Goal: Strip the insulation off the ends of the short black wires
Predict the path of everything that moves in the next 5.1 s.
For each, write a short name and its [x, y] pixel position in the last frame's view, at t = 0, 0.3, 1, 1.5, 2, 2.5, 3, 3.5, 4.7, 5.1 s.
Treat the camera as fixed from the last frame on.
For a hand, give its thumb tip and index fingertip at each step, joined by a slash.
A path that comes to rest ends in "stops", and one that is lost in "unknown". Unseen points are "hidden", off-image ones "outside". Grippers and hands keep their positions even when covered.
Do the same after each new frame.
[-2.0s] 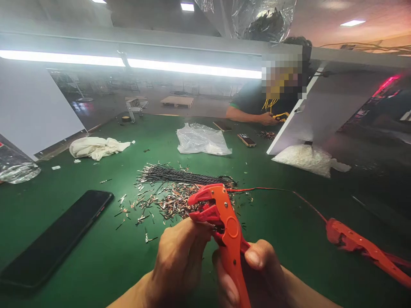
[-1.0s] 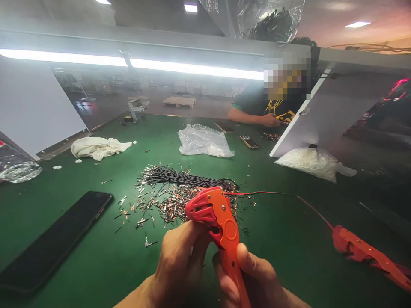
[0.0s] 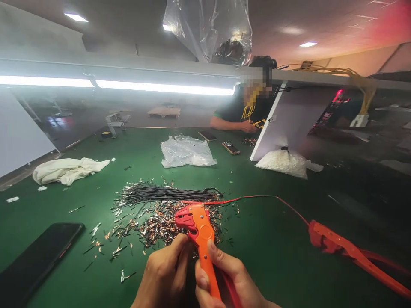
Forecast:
orange and red wire stripper: [204, 237] [204, 231] [214, 221] [216, 217] [215, 220] [214, 236] [219, 218] [229, 208] [216, 244] [215, 245]
left hand: [188, 248]/[192, 256] [188, 248]/[191, 251] [184, 250]/[193, 223] [179, 248]/[190, 229] [166, 228]/[169, 229] [144, 223]/[149, 220] [149, 223]/[154, 222] [169, 232]/[180, 235] [152, 231]/[166, 228] [152, 232]/[169, 231]
right hand: [215, 233]/[205, 288] [213, 230]/[202, 278] [211, 245]/[197, 241] [216, 242]/[199, 241] [218, 250]/[194, 242] [227, 270]/[193, 273] [226, 245]/[201, 238] [231, 231]/[208, 228] [228, 289]/[194, 288] [228, 289]/[194, 287]

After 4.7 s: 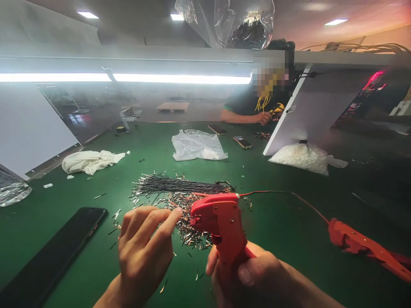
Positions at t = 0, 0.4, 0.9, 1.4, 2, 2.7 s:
orange and red wire stripper: [230, 234] [229, 235] [228, 236] [230, 233] [229, 226] [227, 230]
left hand: [168, 218]/[182, 216] [169, 219]/[185, 219] [168, 219]/[184, 221] [170, 217]/[187, 221] [174, 215]/[189, 214] [178, 216]/[188, 217]
right hand: [244, 276]/[210, 272] [244, 277]/[209, 272] [241, 275]/[220, 271] [243, 266]/[224, 268] [238, 251]/[224, 255] [238, 252]/[220, 284]

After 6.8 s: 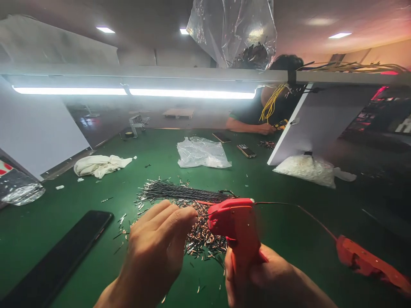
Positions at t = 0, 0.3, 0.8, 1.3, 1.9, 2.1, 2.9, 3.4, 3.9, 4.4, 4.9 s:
orange and red wire stripper: [243, 234] [245, 232] [246, 224] [244, 224] [241, 234] [241, 235] [241, 239] [239, 229] [244, 222] [238, 226] [236, 228]
left hand: [189, 216]/[196, 221] [181, 216]/[194, 217] [163, 210]/[185, 206] [185, 215]/[192, 209] [192, 221]/[195, 230] [191, 219]/[195, 230] [196, 221]/[200, 233] [193, 218]/[201, 228] [188, 214]/[193, 216] [190, 214]/[195, 218] [193, 215]/[200, 223]
right hand: [246, 273]/[226, 263] [243, 265]/[231, 262] [255, 259]/[234, 257] [255, 265]/[233, 259] [251, 275]/[232, 270] [248, 275]/[235, 270] [252, 277]/[236, 265] [246, 255]/[234, 260] [248, 247]/[231, 254] [245, 257]/[230, 250] [246, 260]/[230, 253]

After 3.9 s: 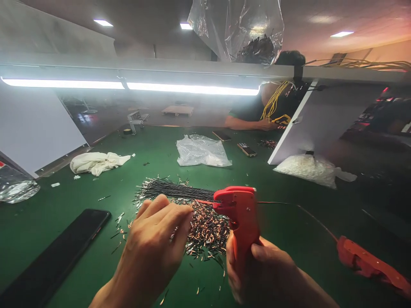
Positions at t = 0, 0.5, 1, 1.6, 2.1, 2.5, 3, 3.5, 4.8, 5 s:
orange and red wire stripper: [245, 222] [239, 227] [237, 228] [240, 229] [239, 228] [236, 229] [239, 228] stops
left hand: [188, 215]/[193, 216] [190, 215]/[195, 218] [193, 216]/[200, 224] [193, 221]/[200, 224] [183, 218]/[201, 222] [188, 217]/[197, 219] [185, 217]/[195, 219] [187, 223]/[202, 217] [185, 227]/[201, 223] [186, 224]/[199, 223]
right hand: [249, 248]/[232, 255] [246, 258]/[231, 251] [248, 261]/[231, 254] [249, 262]/[230, 256] [251, 253]/[237, 259] [246, 259]/[230, 256] [247, 258]/[230, 253] [251, 263]/[233, 256] [248, 258]/[237, 265] [247, 256]/[238, 260]

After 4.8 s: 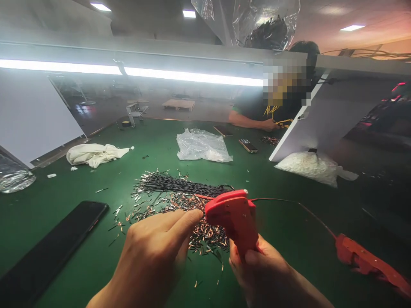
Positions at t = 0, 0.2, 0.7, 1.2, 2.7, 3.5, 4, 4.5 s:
orange and red wire stripper: [241, 226] [239, 226] [237, 226] [237, 231] [236, 228] [237, 228] [237, 223] [260, 204]
left hand: [184, 222]/[201, 219] [185, 220]/[199, 219] [188, 217]/[197, 221] [180, 220]/[198, 226] [188, 216]/[195, 223] [187, 219]/[201, 225] [185, 215]/[193, 224] [210, 235]/[213, 237]
right hand: [248, 255]/[236, 262] [247, 253]/[237, 256] [245, 257]/[225, 255] [248, 264]/[226, 257] [244, 254]/[229, 250] [247, 257]/[230, 264] [249, 257]/[224, 254] [243, 232]/[239, 220]

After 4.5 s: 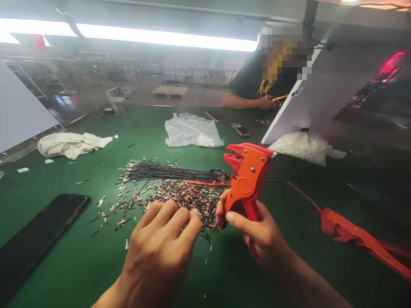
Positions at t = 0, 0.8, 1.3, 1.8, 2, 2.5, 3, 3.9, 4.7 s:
orange and red wire stripper: [246, 185] [236, 189] [234, 190] [227, 197] [229, 195] [224, 201] [207, 222] [239, 189] [225, 214]
left hand: [194, 220]/[198, 222] [198, 228]/[202, 223] [201, 229]/[204, 234] [206, 236]/[207, 254] [204, 238]/[210, 249] [204, 242]/[213, 252] [202, 234]/[218, 240] [188, 207]/[190, 211] [174, 202]/[186, 202]
right hand: [228, 214]/[225, 202] [220, 223]/[219, 207] [216, 224]/[218, 217] [213, 233]/[215, 226] [214, 230]/[216, 226] [214, 236]/[215, 228] [209, 232]/[208, 225] [231, 227]/[219, 216] [233, 261]/[209, 253]

